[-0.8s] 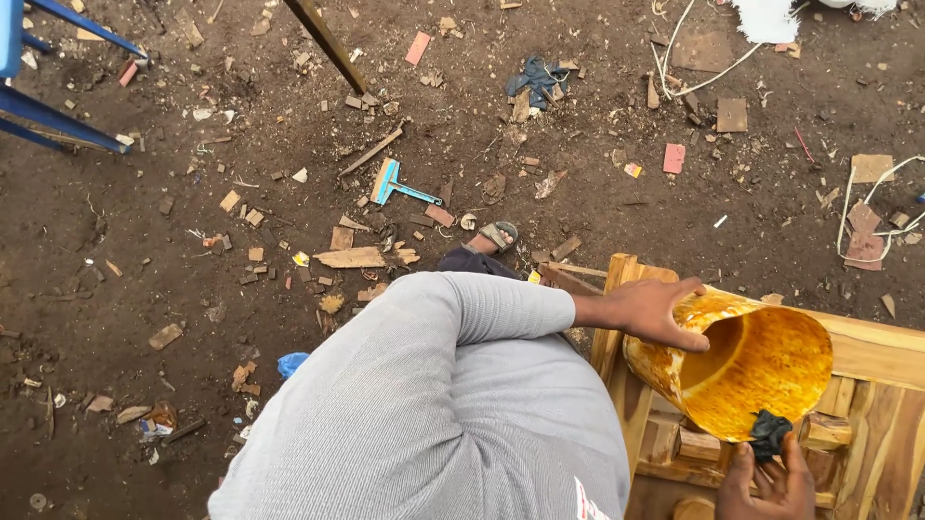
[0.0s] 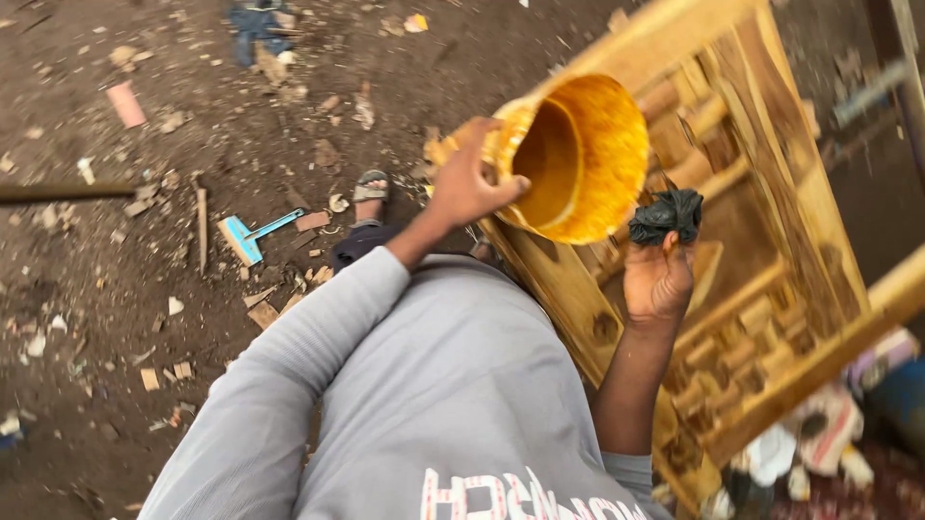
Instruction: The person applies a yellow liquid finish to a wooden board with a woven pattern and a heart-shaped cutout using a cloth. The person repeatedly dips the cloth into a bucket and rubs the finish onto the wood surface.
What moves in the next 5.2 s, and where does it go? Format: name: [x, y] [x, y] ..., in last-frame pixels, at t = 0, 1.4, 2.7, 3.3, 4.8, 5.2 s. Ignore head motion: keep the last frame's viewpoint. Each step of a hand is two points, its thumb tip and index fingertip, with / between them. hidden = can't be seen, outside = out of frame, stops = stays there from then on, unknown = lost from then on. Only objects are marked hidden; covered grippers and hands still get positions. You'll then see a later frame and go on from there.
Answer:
yellow-stained plastic bucket: [569, 157] [553, 163] [563, 167] [555, 165] [628, 90] [633, 86]
dark wadded cloth: [666, 217] [632, 210] [649, 217] [649, 205] [647, 185] [661, 179]
left hand: [524, 184]/[499, 121] [507, 194]/[491, 112] [512, 188]/[488, 124] [507, 178]/[499, 153] [576, 66]/[570, 50] [579, 66]/[575, 44]
right hand: [674, 239]/[688, 204] [607, 217]/[642, 198] [636, 226]/[666, 202] [635, 219]/[662, 191] [638, 182]/[658, 177] [648, 183]/[674, 176]

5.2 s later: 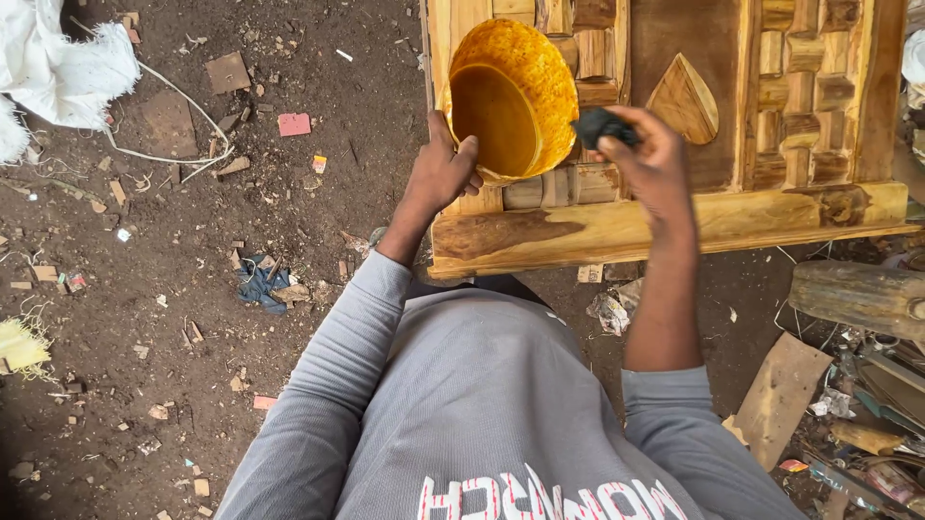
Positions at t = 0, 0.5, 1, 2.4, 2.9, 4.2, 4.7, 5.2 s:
dark wadded cloth: [603, 129] [590, 141] [578, 126] [588, 133] [592, 136] [495, 102] [500, 87] [618, 67]
right hand: [599, 145]/[607, 113] [590, 151]/[596, 124] [595, 135]/[606, 103] [584, 145]/[588, 122] [587, 150]/[603, 130] [517, 80]/[506, 89] [513, 94]/[495, 77] [616, 83]/[629, 45]

